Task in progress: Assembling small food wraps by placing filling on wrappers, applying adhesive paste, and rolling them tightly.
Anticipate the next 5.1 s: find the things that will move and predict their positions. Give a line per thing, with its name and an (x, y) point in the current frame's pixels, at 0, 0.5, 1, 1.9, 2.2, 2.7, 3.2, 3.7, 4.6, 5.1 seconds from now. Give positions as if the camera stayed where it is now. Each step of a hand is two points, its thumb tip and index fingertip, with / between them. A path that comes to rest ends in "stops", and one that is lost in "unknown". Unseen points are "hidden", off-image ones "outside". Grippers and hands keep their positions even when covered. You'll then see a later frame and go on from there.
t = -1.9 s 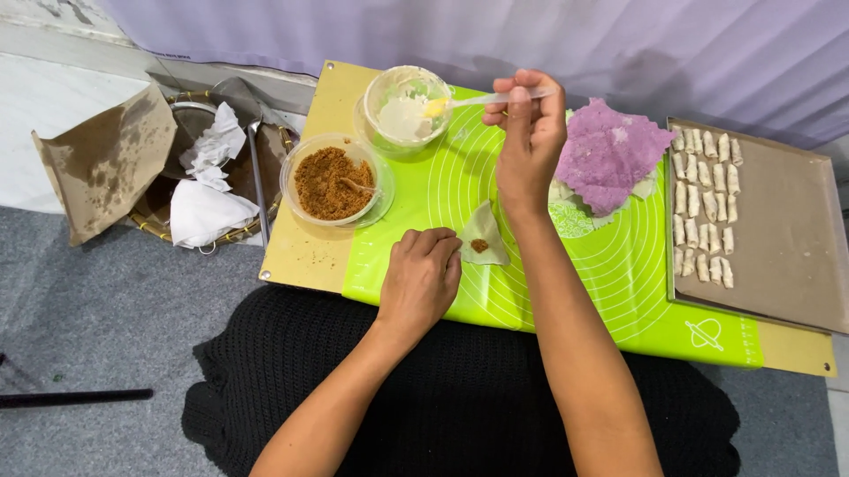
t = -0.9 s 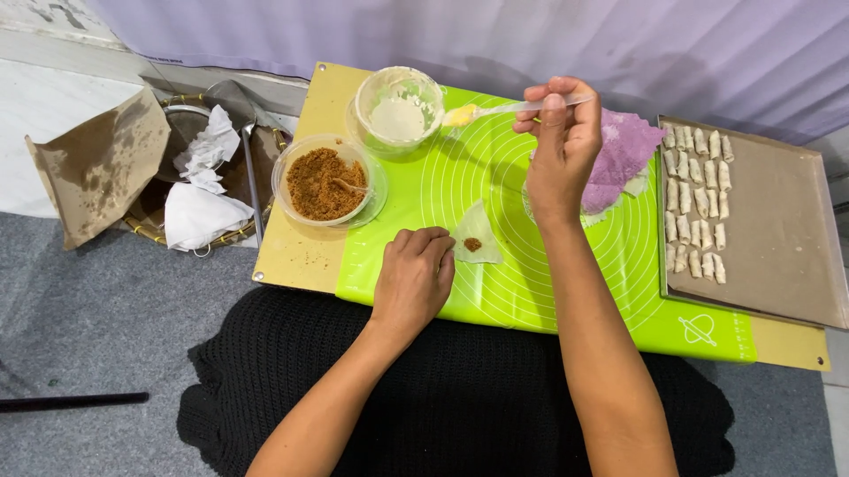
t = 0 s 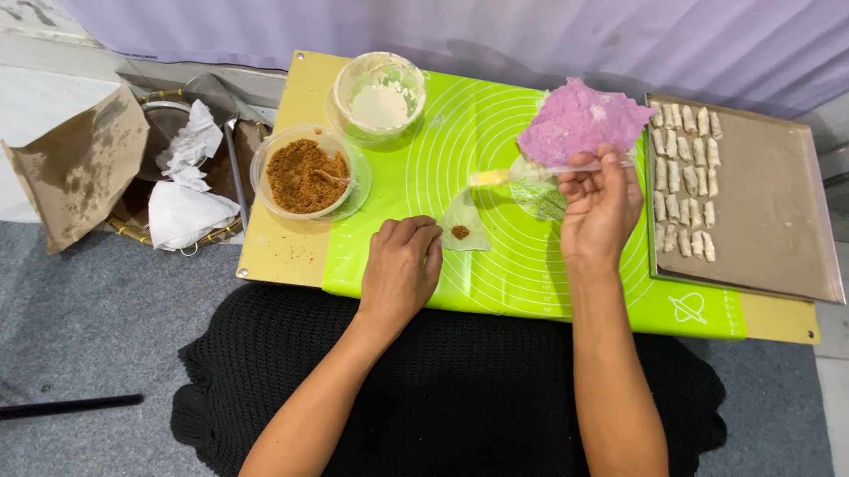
clear pastry brush with yellow bristles: (544, 171) (536, 186) (537, 182) (534, 178) (527, 182) (539, 173) (534, 164) (533, 162) (484, 95) (436, 107)
right hand: (610, 157)/(601, 152) (586, 172)/(583, 164) (585, 165)/(582, 159) (582, 158)/(575, 153) (575, 159)/(569, 155) (588, 147)/(580, 144) (582, 134)/(574, 133) (580, 134)/(572, 131) (535, 87)/(540, 76) (456, 101)/(464, 92)

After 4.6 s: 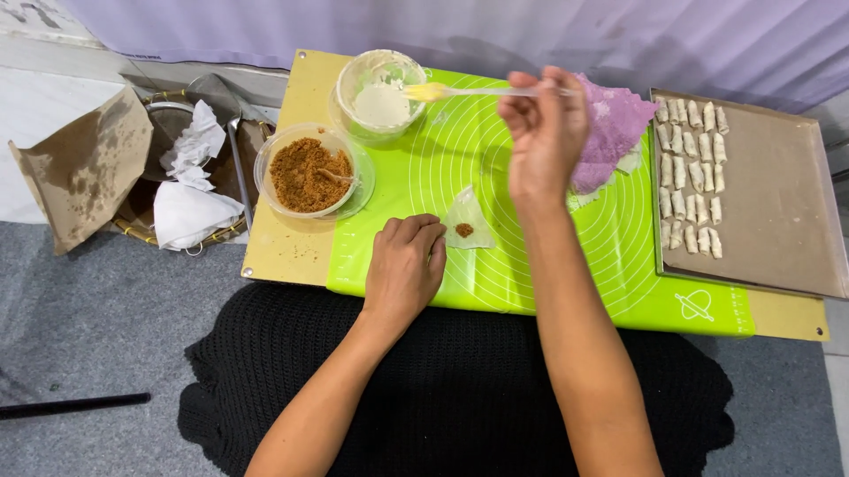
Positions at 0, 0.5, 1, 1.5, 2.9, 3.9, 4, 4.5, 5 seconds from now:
clear pastry brush with yellow bristles: (488, 91) (440, 104) stops
left hand: (440, 240)/(442, 226) (440, 240)/(444, 227) (442, 240)/(444, 231) (437, 238)/(437, 228) (448, 236)/(443, 236) (456, 238)/(461, 228) stops
right hand: (540, 83)/(545, 72) (460, 98)/(468, 88) (500, 198)/(500, 194) (479, 249)/(476, 245) (484, 259)/(466, 250) (485, 261)/(466, 250) (486, 261)/(466, 251) (485, 256)/(474, 241) (484, 260)/(468, 241)

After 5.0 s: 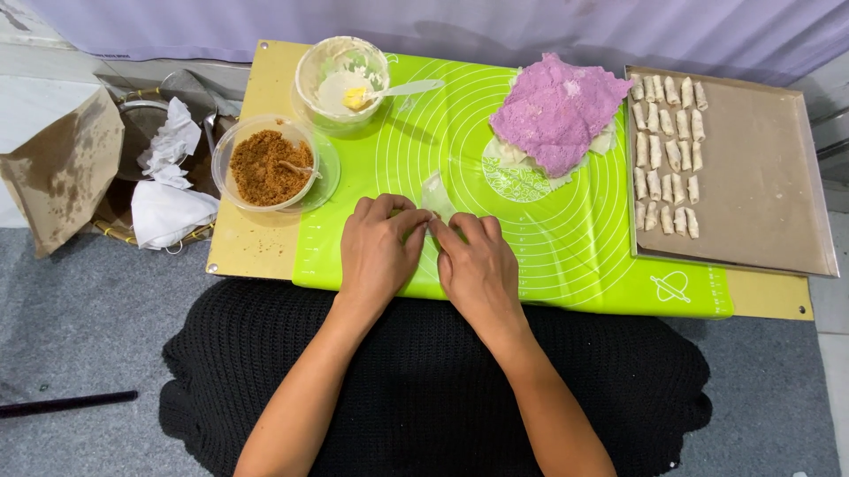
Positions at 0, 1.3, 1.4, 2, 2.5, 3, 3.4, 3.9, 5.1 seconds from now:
right hand: (449, 247)/(432, 229) (464, 230)/(470, 227) (459, 231)/(468, 228) (451, 225)/(456, 222) (461, 223)/(451, 204) (449, 227)/(441, 205) (443, 225)/(434, 211) (441, 225)/(437, 214) (442, 210)/(440, 202)

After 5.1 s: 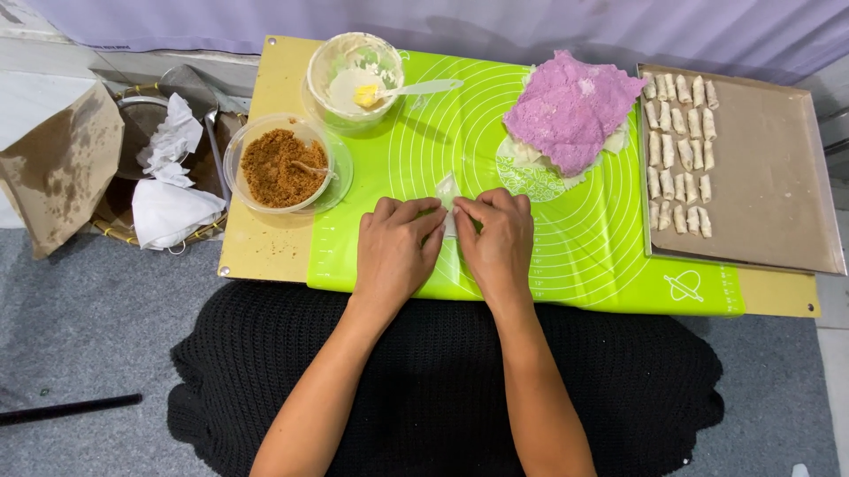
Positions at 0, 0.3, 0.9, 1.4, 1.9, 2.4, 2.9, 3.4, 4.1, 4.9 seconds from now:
left hand: (440, 228)/(447, 215) (440, 230)/(445, 210) (442, 229)/(443, 224) (440, 229)/(442, 225) (441, 235)/(442, 231) (443, 233)/(443, 233) (443, 229)/(445, 231) (442, 232)/(444, 226) stops
right hand: (458, 211)/(455, 203) (462, 217)/(455, 204) (462, 236)/(452, 231) (461, 234)/(452, 232) (456, 227)/(451, 228) (456, 233)/(455, 232) (457, 227)/(454, 227) (455, 224)/(455, 225) (458, 222)/(451, 223) (458, 223)/(451, 217)

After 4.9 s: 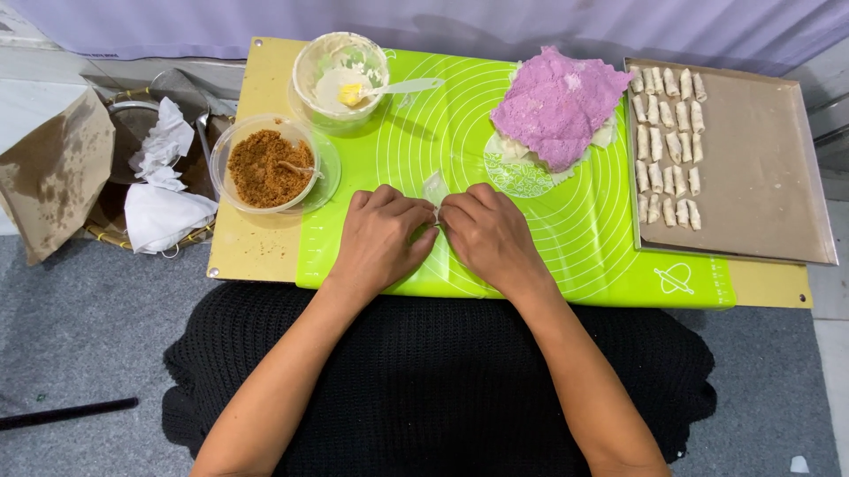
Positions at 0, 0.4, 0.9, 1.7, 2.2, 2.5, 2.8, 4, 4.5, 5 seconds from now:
left hand: (429, 225)/(428, 223) (428, 220)/(427, 222) (428, 221)/(424, 225) (432, 211)/(429, 216) (430, 219)/(429, 215) (433, 211)/(432, 211) (436, 204)/(428, 212) (433, 207)/(427, 212) (431, 210)/(426, 213) (429, 218)/(427, 208)

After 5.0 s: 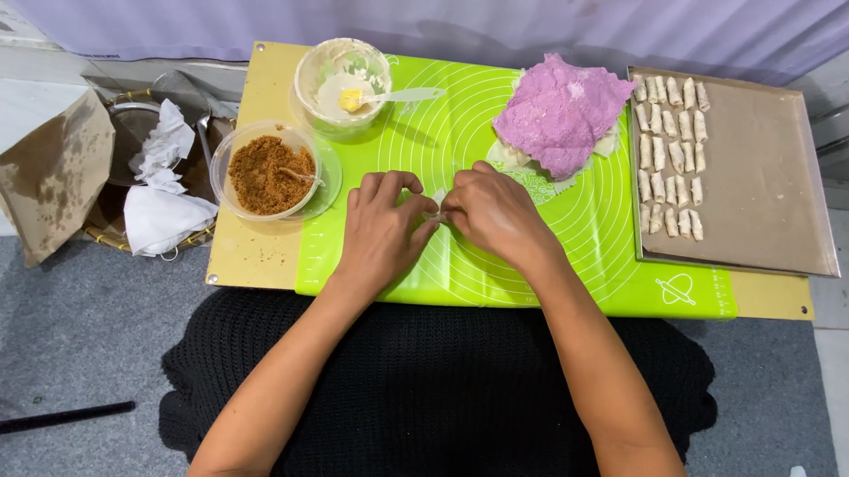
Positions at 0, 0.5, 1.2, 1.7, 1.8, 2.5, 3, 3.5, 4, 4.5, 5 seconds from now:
triangular wrapper with brown filling: (438, 207) (438, 205) (436, 203) (440, 201) (439, 200) (437, 200) (438, 194) (439, 190) stops
left hand: (431, 224)/(429, 214) (432, 216)/(427, 219) (432, 212)/(426, 219) (430, 207)/(426, 213) (430, 206)/(426, 211) (434, 195)/(424, 205) (429, 195)/(430, 194) (432, 192)/(427, 193) (430, 187)/(428, 189) stops
right hand: (458, 216)/(450, 221) (453, 213)/(449, 216) (452, 211)/(449, 213) (452, 209)/(446, 210) (453, 206)/(448, 210) (450, 201)/(445, 198) (459, 198)/(450, 199) (453, 189)/(448, 188) (449, 186)/(447, 186) (437, 193)/(451, 189) (438, 195)/(455, 198)

